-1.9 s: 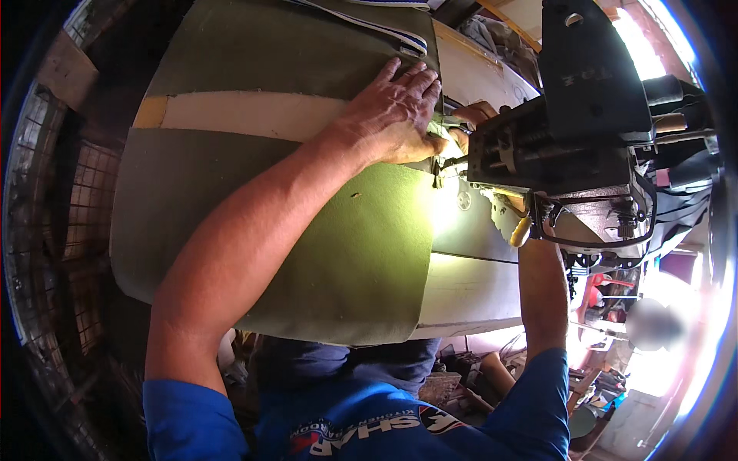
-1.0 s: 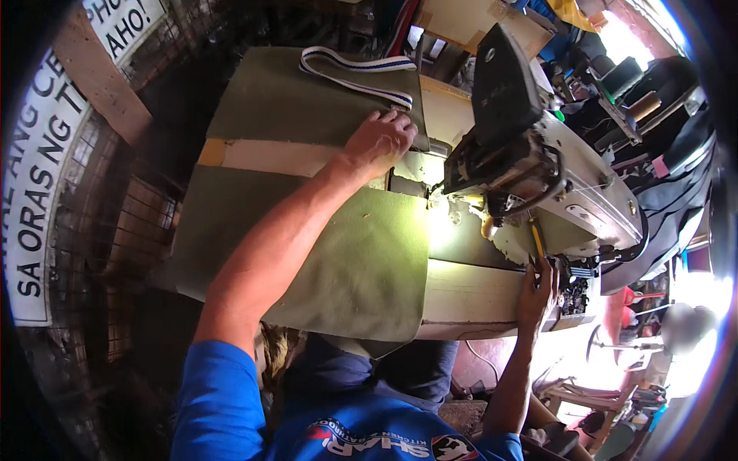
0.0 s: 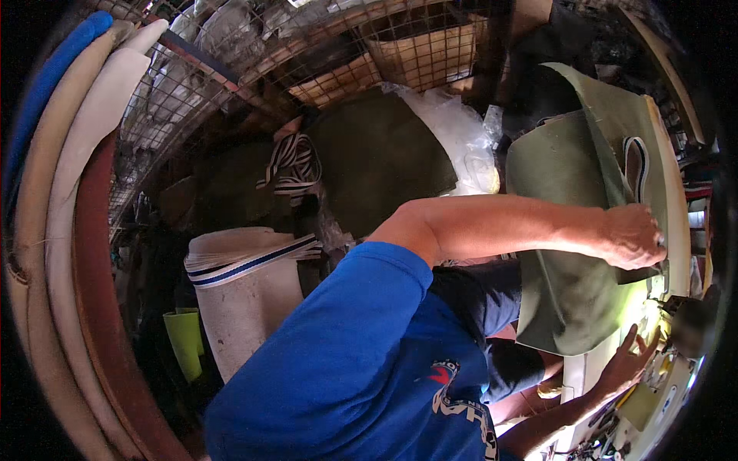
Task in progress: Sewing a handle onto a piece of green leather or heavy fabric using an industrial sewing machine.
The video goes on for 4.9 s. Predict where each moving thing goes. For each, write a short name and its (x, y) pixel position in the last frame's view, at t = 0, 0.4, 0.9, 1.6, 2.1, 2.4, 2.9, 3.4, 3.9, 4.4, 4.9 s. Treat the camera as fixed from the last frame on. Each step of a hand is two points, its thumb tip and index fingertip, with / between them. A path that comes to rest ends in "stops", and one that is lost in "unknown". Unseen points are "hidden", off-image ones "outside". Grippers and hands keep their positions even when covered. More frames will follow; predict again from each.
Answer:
green fabric panel with striped handle: (617, 156) (623, 158) (403, 56) (246, 187) (249, 184) (265, 182) (265, 182) hidden hidden hidden hidden
plain green fabric panel: (565, 259) (565, 259) (565, 259) (565, 259) (565, 259) (574, 235) (576, 232) (578, 230) (572, 241) stops
left hand: (647, 260)/(641, 245) (608, 184)/(602, 178) (279, 23)/(295, 7) (181, 225)/(180, 223) (256, 175)/(245, 173) (240, 173)/(230, 169) (234, 180)/(232, 174) (444, 166)/(461, 153) (624, 286)/(637, 284) (628, 310)/(632, 307) (621, 301)/(629, 299)
right hand: (639, 324)/(662, 322) (657, 299)/(667, 279) (536, 183)/(528, 136) (530, 271)/(533, 255) (607, 334)/(619, 320) (604, 334)/(616, 322) (598, 331)/(613, 321) (597, 323)/(622, 314) (575, 338)/(604, 332) (581, 340)/(603, 337) unknown

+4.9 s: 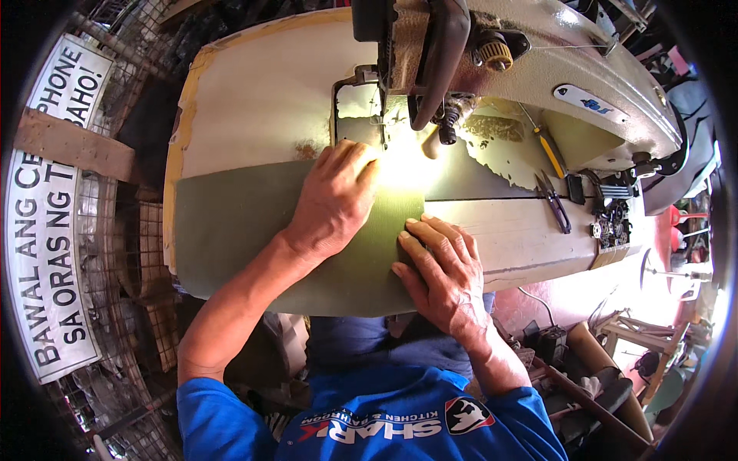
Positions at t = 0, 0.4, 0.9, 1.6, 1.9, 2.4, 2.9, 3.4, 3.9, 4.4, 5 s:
plain green fabric panel: (297, 236) (298, 234) (299, 234) (307, 211) (308, 211) (306, 206) (308, 206) (306, 199) (305, 211) (300, 206) (300, 206)
left hand: (373, 187)/(377, 170) (406, 164)/(407, 150) (377, 178)/(386, 167) (358, 100)/(357, 85) (322, 172)/(317, 122) (290, 166)/(275, 110) (291, 160)/(274, 105) unknown

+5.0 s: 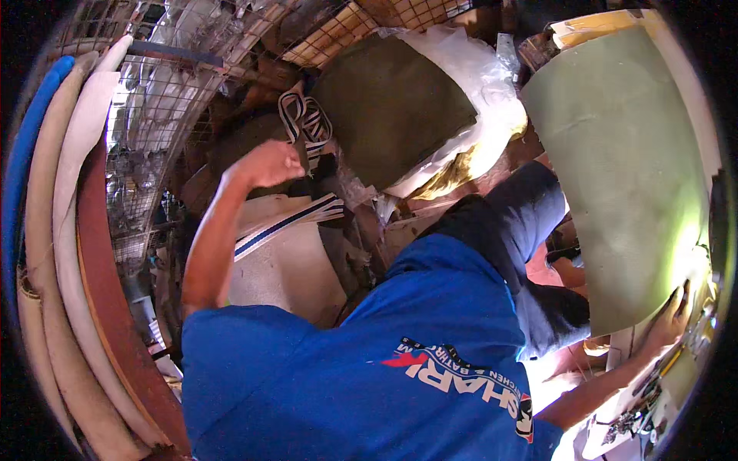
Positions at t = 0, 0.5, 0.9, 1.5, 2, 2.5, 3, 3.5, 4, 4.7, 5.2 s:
blue and white striped strap: hidden (305, 200) (298, 204) (582, 242) (610, 319) (641, 320) stops
left hand: (301, 171)/(291, 166) (299, 208)/(295, 200) (305, 213)/(292, 196) (568, 268)/(588, 238) (682, 257)/(670, 258) (692, 244)/(685, 254) (688, 244)/(686, 253) (681, 249)/(684, 253) (673, 244)/(678, 237) (685, 251)/(683, 254) (688, 254)/(686, 255)
right hand: (682, 290)/(690, 277) (673, 287)/(683, 279) (668, 287)/(680, 280) (613, 320)/(635, 283) (669, 300)/(660, 286) (675, 278)/(682, 267) (682, 268)/(680, 267) (677, 270)/(678, 266) (673, 273)/(669, 275) (682, 267)/(678, 269) (685, 265)/(682, 256)

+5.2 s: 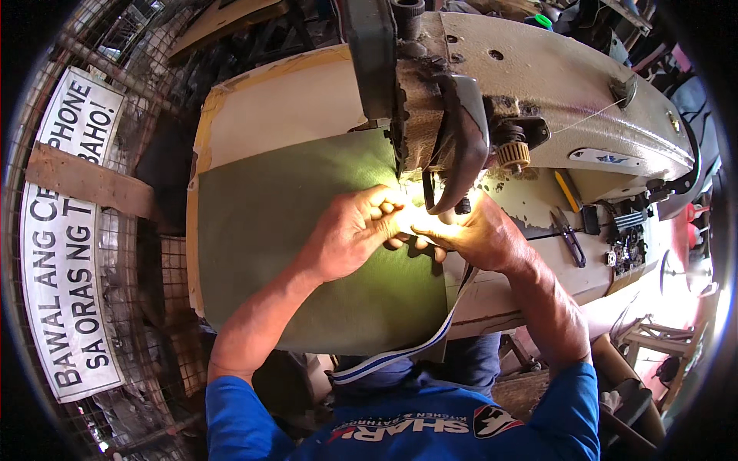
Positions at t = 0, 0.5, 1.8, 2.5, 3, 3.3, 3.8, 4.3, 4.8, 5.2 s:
blue and white striped strap: (445, 326) (447, 323) (541, 288) (432, 215) (497, 266) (503, 264) (437, 216) (512, 233) stops
left hand: (405, 214)/(410, 211) (408, 218)/(410, 218) (395, 275)/(389, 255) (401, 218)/(400, 205) (381, 221)/(376, 199) (386, 246)/(394, 232) (391, 247)/(397, 229) (389, 247)/(386, 235) (386, 239)/(394, 213) (386, 238)/(392, 217)
right hand: (414, 227)/(409, 220) (416, 222)/(412, 224) (636, 309)/(650, 248) (433, 230)/(430, 198) (426, 217)/(431, 214) (430, 219)/(433, 215) (441, 228)/(441, 213) (449, 256)/(446, 248) (428, 237)/(413, 221) (443, 226)/(417, 207)

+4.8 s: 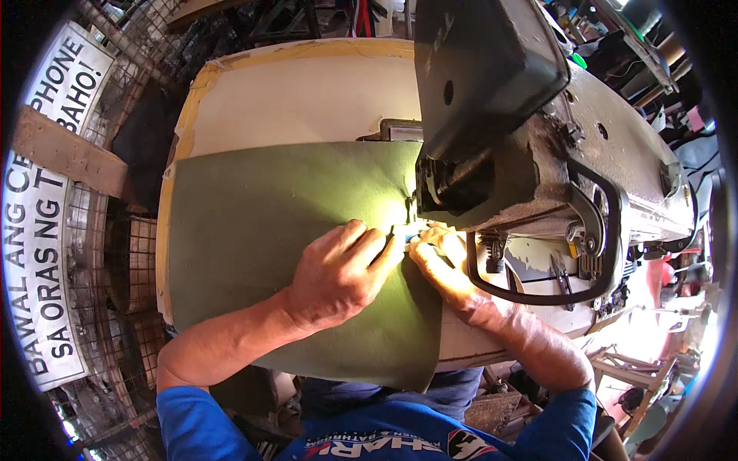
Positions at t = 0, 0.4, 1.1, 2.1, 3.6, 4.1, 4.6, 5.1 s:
plain green fabric panel: (303, 257) (303, 257) (304, 259) (306, 260) (307, 257) (330, 246) (308, 252) (313, 251)
blue and white striped strap: (511, 277) (509, 276) (518, 269) (525, 335) (534, 304) (549, 331) (529, 287) (530, 296)
left hand: (382, 264)/(394, 239) (381, 263)/(391, 242) (386, 263)/(390, 236) (391, 261)/(405, 228) (392, 249)/(408, 228) (390, 229)/(400, 211) (395, 230)/(405, 209) (388, 227)/(402, 206)
right hand: (425, 265)/(413, 249) (442, 256)/(418, 234) (440, 242)/(426, 222) (454, 224)/(451, 212) (460, 237)/(470, 226) (489, 260)/(503, 233) (699, 182)/(700, 167) (693, 217)/(697, 199)

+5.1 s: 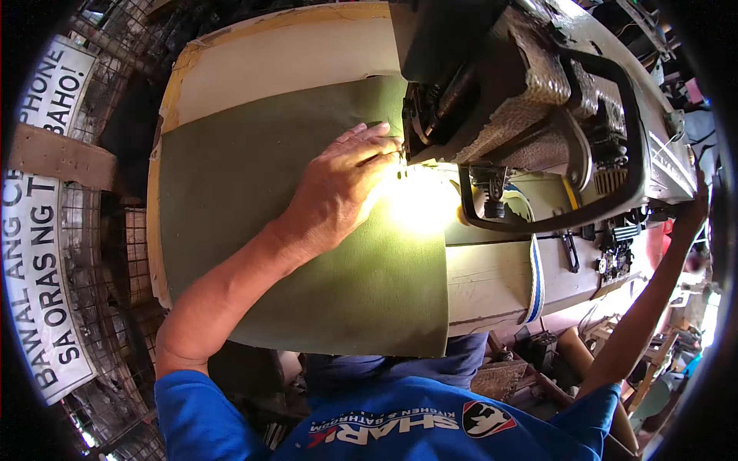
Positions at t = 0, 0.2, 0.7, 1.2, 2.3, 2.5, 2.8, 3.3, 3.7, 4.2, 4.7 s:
plain green fabric panel: (306, 217) (307, 216) (306, 218) (311, 213) (317, 233) (315, 228) (320, 229) (427, 239) (446, 250) (442, 251) (440, 248)
blue and white striped strap: (535, 254) (535, 250) (533, 246) (538, 251) (528, 245) (529, 242) (531, 246) (389, 144) (395, 163) stops
left hand: (381, 185)/(395, 163) (382, 184)/(396, 161) (380, 174)/(395, 153) (378, 173)/(393, 157) (385, 171)/(397, 156) (363, 165)/(387, 149) (366, 166)/(389, 151) (410, 212)/(386, 165) (367, 178)/(380, 157) (384, 187)/(386, 175) (365, 176)/(384, 161)
right hand: (695, 187)/(698, 171) (692, 197)/(696, 188) (688, 205)/(681, 197) (700, 193)/(700, 173) (681, 190)/(685, 179) (674, 254)/(679, 237) (440, 347)/(425, 332) (538, 212)/(568, 182) (462, 242)/(464, 212) (404, 256)/(402, 222) (420, 203)/(412, 182)

